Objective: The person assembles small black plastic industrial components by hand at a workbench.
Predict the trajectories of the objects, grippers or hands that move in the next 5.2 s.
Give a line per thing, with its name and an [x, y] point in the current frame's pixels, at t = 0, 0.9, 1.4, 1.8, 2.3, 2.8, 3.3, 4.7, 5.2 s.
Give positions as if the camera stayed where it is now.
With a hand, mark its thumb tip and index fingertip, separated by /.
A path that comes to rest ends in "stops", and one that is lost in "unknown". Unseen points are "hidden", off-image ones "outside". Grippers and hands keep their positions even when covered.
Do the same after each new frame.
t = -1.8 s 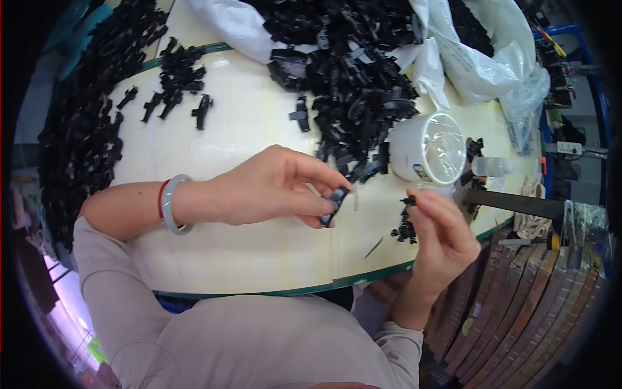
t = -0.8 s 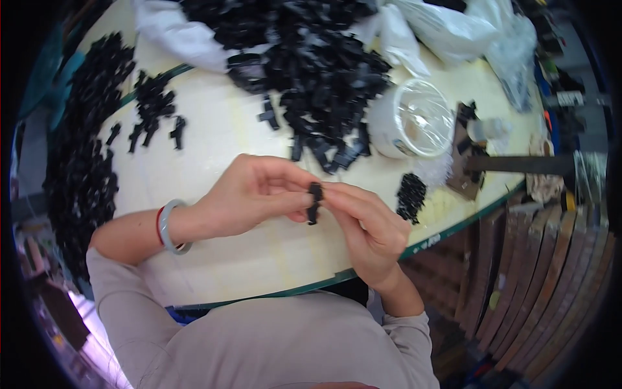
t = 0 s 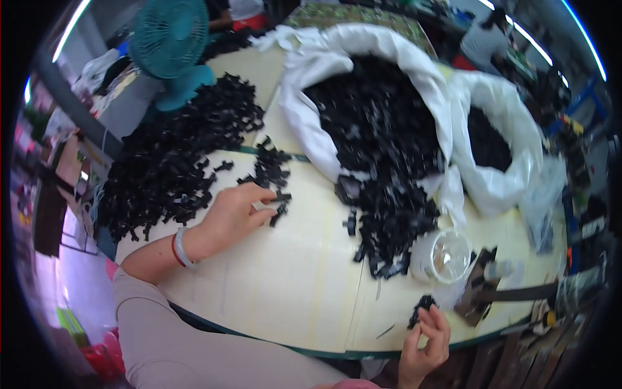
black plastic clip: [350, 224] [350, 224] [350, 224] [349, 224] [353, 237] [363, 290] [364, 290] [274, 217] [274, 217]
small black plastic knob: hidden [378, 305] [366, 308] [454, 278] [448, 255] [377, 309] [380, 291] hidden hidden
left hand: [272, 213]/[273, 196] [373, 303]/[368, 307] [365, 305]/[357, 311] [335, 230]/[353, 215] [341, 239]/[347, 227] [359, 294]/[377, 281] [360, 286]/[373, 286] [255, 208]/[257, 197] [351, 295]/[364, 286]
right hand: [413, 323]/[419, 320] [383, 305]/[392, 303] [365, 316]/[373, 309] [454, 287]/[462, 280] [452, 264]/[454, 257] [374, 315]/[383, 307] [376, 298]/[387, 290] [417, 299]/[424, 299] [413, 296]/[419, 289]

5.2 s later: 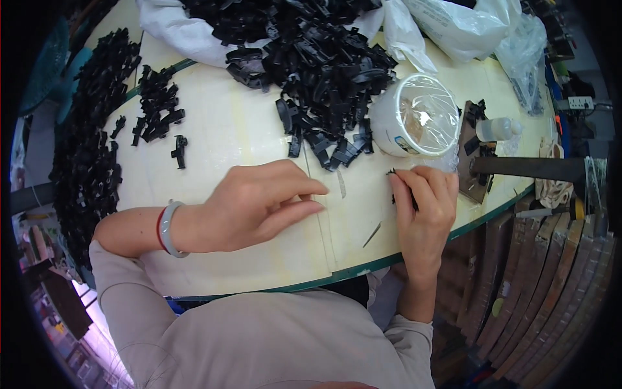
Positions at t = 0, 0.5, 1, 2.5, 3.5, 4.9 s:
black plastic clip: [295, 143] [295, 143] [295, 143] [295, 143] [324, 201] [303, 200]
small black plastic knob: [392, 172] [330, 219] [338, 227] [407, 191] [354, 208] [314, 194]
left hand: [310, 208]/[322, 191] [323, 220]/[326, 229] [319, 223]/[320, 224] [269, 153]/[268, 139] [305, 208]/[317, 190] [292, 193]/[305, 186]
right hand: [396, 184]/[401, 174] [337, 228]/[336, 211] [346, 233]/[347, 220] [403, 201]/[413, 187] [351, 216]/[360, 202] [339, 204]/[345, 186]

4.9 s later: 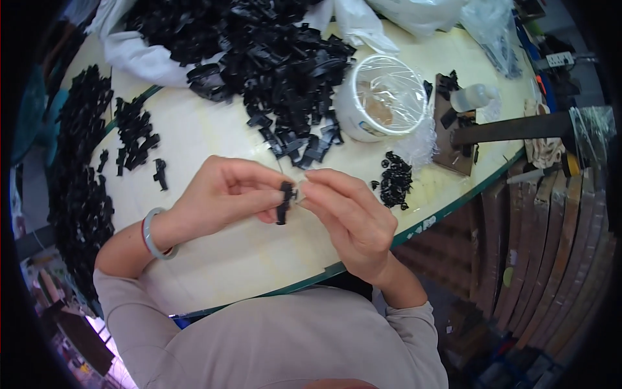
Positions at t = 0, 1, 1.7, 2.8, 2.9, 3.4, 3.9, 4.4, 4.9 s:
black plastic clip: [285, 202] [171, 164] [171, 164] [171, 164] [171, 164] [171, 164] [171, 164] hidden hidden
black plastic clip: hidden hidden hidden [306, 179] [305, 174] [302, 184] [300, 187] [197, 147] [189, 146]
small black plastic knob: hidden [361, 204] [321, 207] [361, 171] [335, 179] [315, 173] [307, 176] hidden hidden
left hand: [273, 197]/[285, 187] [325, 223]/[332, 197] [304, 200]/[306, 195] [295, 181]/[311, 163] [294, 175]/[311, 161] [293, 185]/[312, 169] [292, 187]/[309, 175] [198, 155]/[197, 142] [254, 135]/[252, 119]
right hand: [320, 200]/[320, 182] [369, 200]/[358, 198] [331, 215]/[329, 200] [362, 179]/[366, 163] [340, 186]/[344, 171] [320, 181]/[316, 169] [315, 182]/[311, 166] [324, 193]/[326, 177] [402, 211]/[410, 196]

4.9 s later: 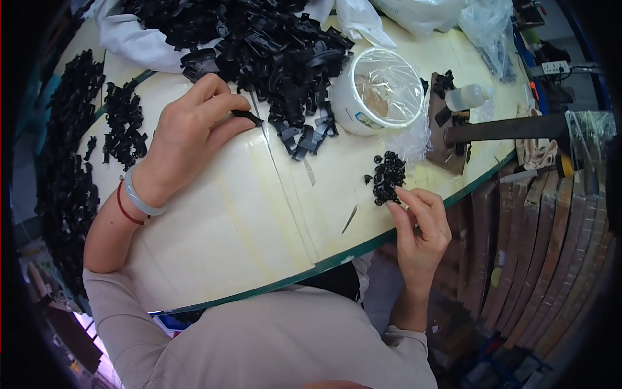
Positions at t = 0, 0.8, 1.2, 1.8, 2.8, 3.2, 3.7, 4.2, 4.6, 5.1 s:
black plastic clip: [248, 118] [299, 212] [293, 198] [290, 207] [272, 177] [291, 187] [289, 186] [290, 188] [228, 154] [201, 152]
small black plastic knob: hidden [327, 175] [308, 170] [313, 180] [388, 97] [366, 167] [308, 178] hidden hidden hidden
small black plastic knob: hidden hidden hidden hidden hidden hidden hidden hidden [393, 156] [346, 181]
left hand: [244, 125]/[242, 108] [305, 207]/[319, 204] [305, 189]/[320, 194] [305, 194]/[316, 197] [276, 188]/[300, 153] [280, 188]/[305, 158] [280, 186]/[302, 178] [284, 193]/[304, 186] [222, 159]/[232, 150] [185, 162]/[179, 136]
right hand: [392, 206]/[400, 191] [334, 176]/[333, 175] [318, 175]/[315, 172] [319, 186]/[316, 178] [403, 104]/[400, 91] [364, 180]/[369, 162] [314, 188]/[310, 174] [311, 184]/[307, 172] [400, 166]/[407, 154] [349, 190]/[353, 185]

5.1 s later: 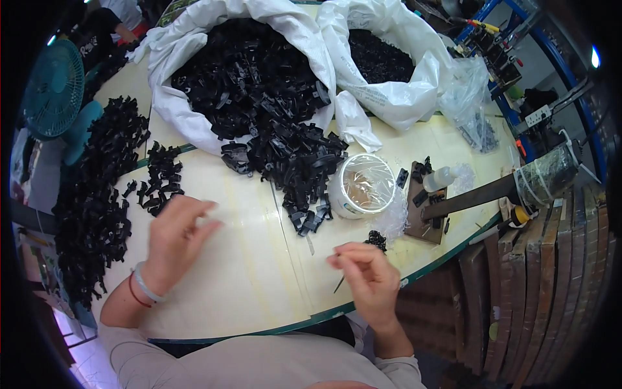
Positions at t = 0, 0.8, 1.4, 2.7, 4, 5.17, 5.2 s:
black plastic clip: [227, 223] [193, 214] stops
black plastic clip: hidden hidden hidden [269, 178] [305, 255] [312, 246] [312, 244]
small black plastic knob: [337, 255] hidden hidden [371, 185] [329, 249] stops
left hand: [215, 227]/[213, 207] [300, 272]/[300, 268] [300, 266]/[310, 259] [269, 189]/[264, 170] [298, 246]/[314, 228] [306, 247]/[327, 235] [306, 247]/[327, 235]
right hand: [339, 261]/[342, 258] outside unknown

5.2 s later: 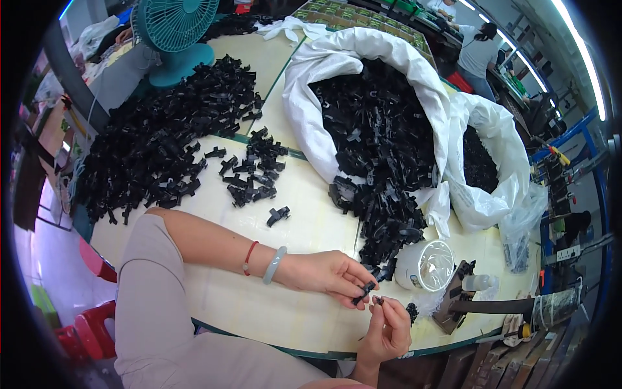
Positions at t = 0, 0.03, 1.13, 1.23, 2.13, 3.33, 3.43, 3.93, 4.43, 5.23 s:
black plastic clip: [363, 293] [364, 291] [361, 301] [361, 300] [359, 298] [359, 299] [358, 299] [359, 297] [355, 293] [349, 295]
small black plastic knob: [379, 301] [380, 300] [376, 304] [376, 304] [370, 298] [375, 301] [373, 299] [369, 297] [366, 293] [357, 297]
left hand: [361, 292]/[378, 289] [361, 292]/[378, 289] [360, 303]/[372, 304] [359, 298]/[371, 299] [356, 296]/[370, 295] [355, 297]/[363, 300] [354, 295]/[362, 298] [354, 294]/[363, 293] [350, 290]/[359, 288] [345, 290]/[352, 290]
right hand: [377, 307]/[382, 303] [378, 308]/[382, 303] [374, 311]/[381, 306] [374, 310]/[382, 306] [364, 305]/[378, 296] [366, 306]/[382, 301] [367, 306]/[381, 299] [366, 305]/[376, 297] [366, 302]/[376, 293] [409, 310]/[421, 306]

